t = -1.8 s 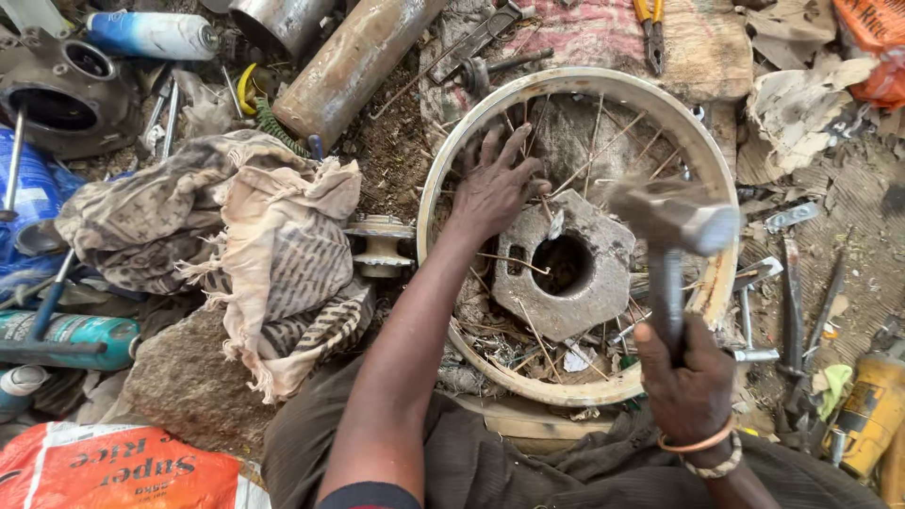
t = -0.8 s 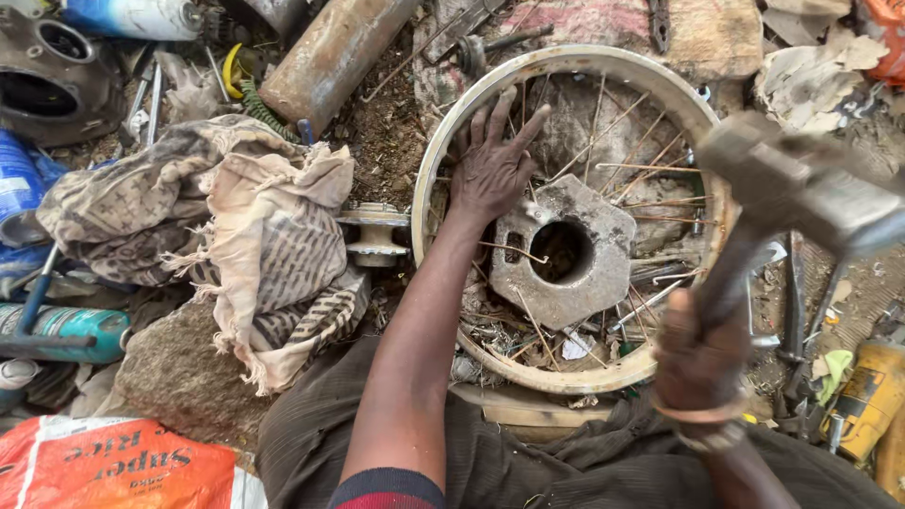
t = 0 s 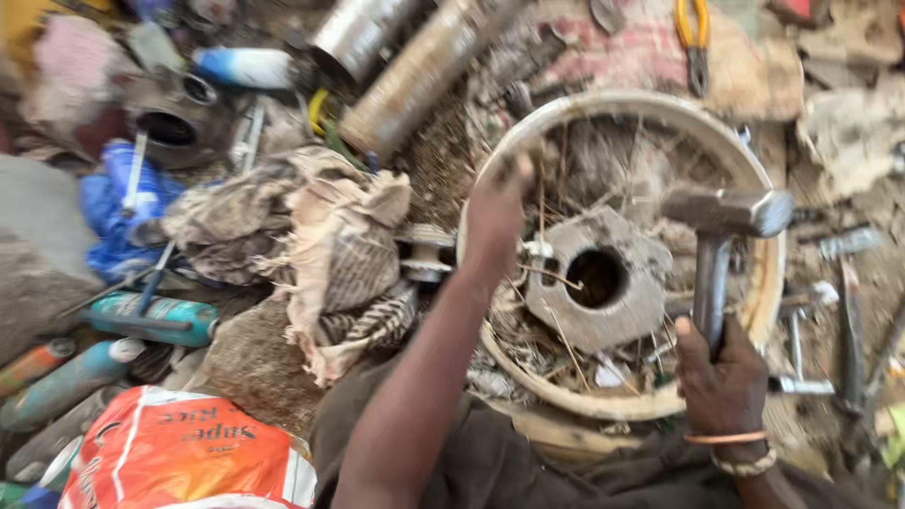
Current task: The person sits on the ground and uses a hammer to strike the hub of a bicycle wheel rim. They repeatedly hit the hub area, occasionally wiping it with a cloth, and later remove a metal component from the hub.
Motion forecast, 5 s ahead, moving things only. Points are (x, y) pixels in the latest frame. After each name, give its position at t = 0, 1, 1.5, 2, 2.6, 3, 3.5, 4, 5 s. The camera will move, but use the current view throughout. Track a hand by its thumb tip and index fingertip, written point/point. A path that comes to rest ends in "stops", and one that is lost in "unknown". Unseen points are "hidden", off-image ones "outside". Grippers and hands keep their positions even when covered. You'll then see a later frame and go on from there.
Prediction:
steel hammer with metal handle: (714, 262) (636, 291) (605, 301) (807, 288) (792, 269) (661, 274) (808, 255) (695, 281) (625, 292)
left hand: (522, 161)/(532, 149) (522, 210)/(548, 198) (531, 210)/(561, 202) (411, 136)/(399, 118) (469, 153)/(451, 136) (481, 202)/(491, 171) (475, 188)/(487, 185) (473, 187)/(486, 177) (486, 148)/(484, 136)
right hand: (680, 324)/(688, 339) (627, 356)/(643, 355) (609, 348)/(623, 357) (687, 349)/(695, 359) (729, 334)/(749, 348) (649, 325)/(662, 345) (724, 326)/(722, 340) (688, 346)/(708, 358) (624, 347)/(641, 356)

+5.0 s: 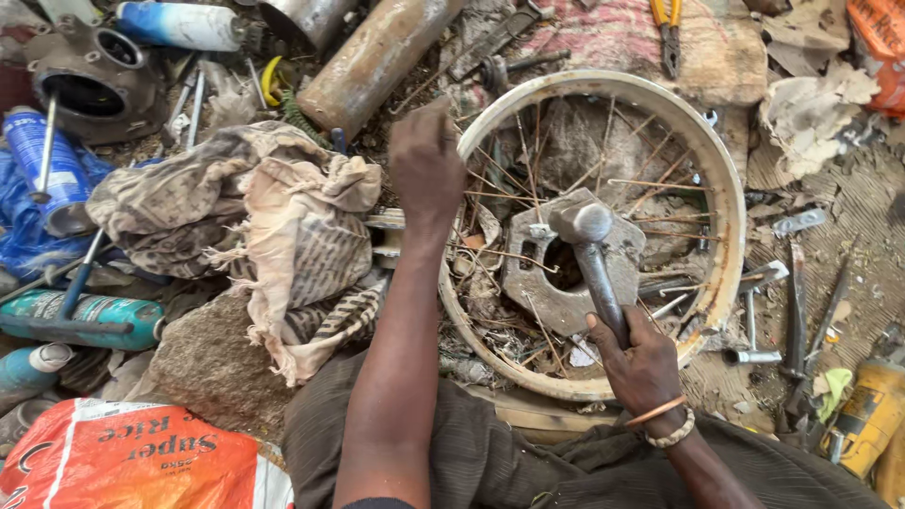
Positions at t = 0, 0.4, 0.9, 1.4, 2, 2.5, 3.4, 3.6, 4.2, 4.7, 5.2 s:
steel hammer with metal handle: (595, 271) (602, 268) (600, 271) (645, 360) (571, 411) (571, 411) (564, 410) (562, 406) (544, 409) (551, 416) (604, 275)
spoked metal wheel rim: (591, 235) (590, 234) (592, 235) (591, 234) (573, 239) (585, 229) (579, 240) (579, 240) (567, 238) (572, 237) (588, 238)
left hand: (457, 125)/(455, 111) (459, 165)/(451, 172) (460, 155)/(455, 154) (468, 180)/(475, 185) (441, 184)/(427, 142) (429, 160)/(420, 167) (500, 169)/(494, 174) (566, 148)/(561, 153) (570, 123)/(561, 134) (548, 165)/(531, 163) (393, 212)/(387, 205)
right hand: (595, 325)/(610, 333) (604, 320)/(616, 334) (607, 316)/(620, 334) (634, 406)/(634, 422) (714, 288)/(740, 281) (718, 289)/(729, 287) (550, 387)/(578, 365) (547, 382)/(564, 353) (539, 401)/(550, 353) (545, 388)/(550, 361) (590, 307)/(590, 316)

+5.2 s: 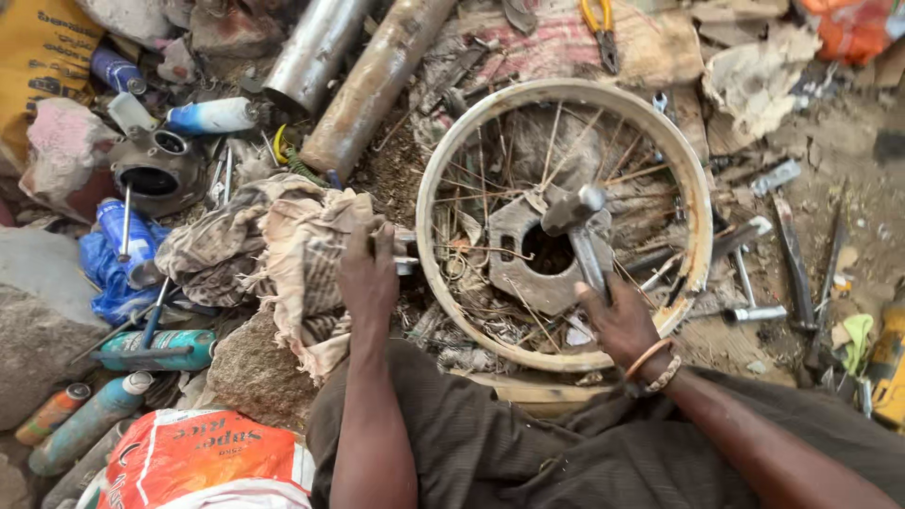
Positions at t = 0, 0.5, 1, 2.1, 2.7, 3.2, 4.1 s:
steel hammer with metal handle: (587, 254) (589, 236) (581, 252) (604, 366) (666, 350) (664, 343) (835, 301)
spoked metal wheel rim: (564, 225) (564, 225) (564, 225) (566, 224) (583, 214) (609, 204) (555, 225)
left hand: (388, 229)/(385, 225) (391, 201)/(391, 203) (355, 203)/(352, 200) (435, 219)/(419, 206) (467, 229)/(457, 233) (499, 258)/(483, 239) (418, 225)/(407, 229)
right hand: (576, 285)/(583, 295) (584, 253)/(587, 261) (577, 268)/(588, 279) (585, 374)/(591, 385) (635, 371)/(640, 387) (635, 360)/(641, 381) (676, 279)/(708, 286)

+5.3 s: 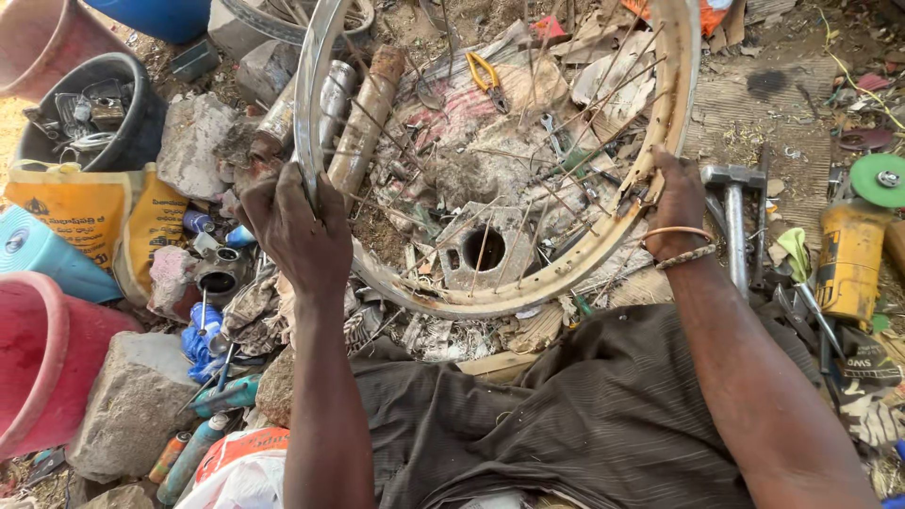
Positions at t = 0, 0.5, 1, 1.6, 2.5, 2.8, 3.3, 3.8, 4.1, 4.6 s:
spoked metal wheel rim: (495, 113) (584, 63) hidden hidden hidden hidden hidden hidden hidden hidden
left hand: (322, 181)/(297, 169) (357, 93)/(323, 69) outside (487, 378)/(467, 367) (533, 410)/(538, 374) (562, 494)/(552, 469) outside (406, 269)/(409, 268) (400, 254)/(402, 250) (451, 292)/(457, 296)
right hand: (661, 147)/(663, 144) (795, 137)/(779, 133) (615, 44)/outside (483, 388)/(484, 335) (468, 475)/(456, 440) (514, 458)/(505, 419) (578, 309)/(581, 273) (586, 243)/(605, 243) (558, 291)/(567, 279) (558, 290)/(560, 287)

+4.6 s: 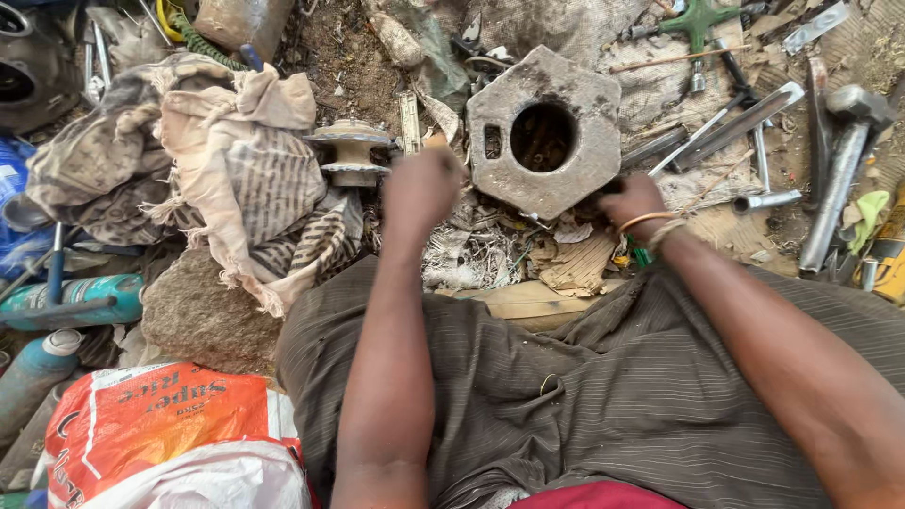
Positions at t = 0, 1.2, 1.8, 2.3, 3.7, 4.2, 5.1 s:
left hand: (450, 172)/(458, 179) (455, 207)/(444, 212) (453, 207)/(450, 213) (453, 214)/(450, 213) (398, 135)/(396, 155) (419, 132)/(414, 154) (411, 125)/(412, 143)
right hand: (592, 198)/(592, 193) (627, 126)/(633, 129) (646, 108)/(646, 110) (669, 84)/(664, 84) (604, 152)/(603, 150) (606, 119)/(603, 141) outside/(672, 23)

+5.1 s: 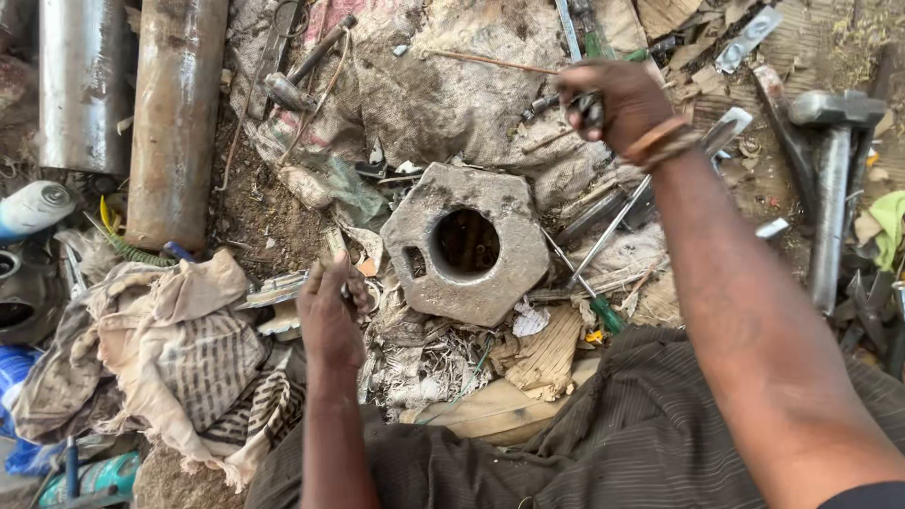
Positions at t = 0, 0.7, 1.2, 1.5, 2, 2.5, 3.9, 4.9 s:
handful of small metal fragments: (348, 290) (357, 213) (338, 214) (326, 215) (301, 216) (280, 249) hidden hidden
handful of small metal fragments: (588, 107) (500, 98) (437, 91) (444, 105) (454, 125) hidden hidden hidden
left hand: (341, 256)/(347, 273) (371, 198)/(370, 208) (411, 200)/(421, 198) (410, 211)/(422, 196) (285, 201)/(284, 203) (242, 234)/(266, 237) (351, 245)/(352, 254) (182, 236)/(200, 257)
right hand: (562, 67)/(573, 87) (434, 112)/(448, 105) (410, 93)/(417, 91) (437, 155)/(435, 153) (438, 121)/(448, 125) (428, 50)/(444, 40) (416, 311)/(420, 291) (402, 279)/(413, 277)

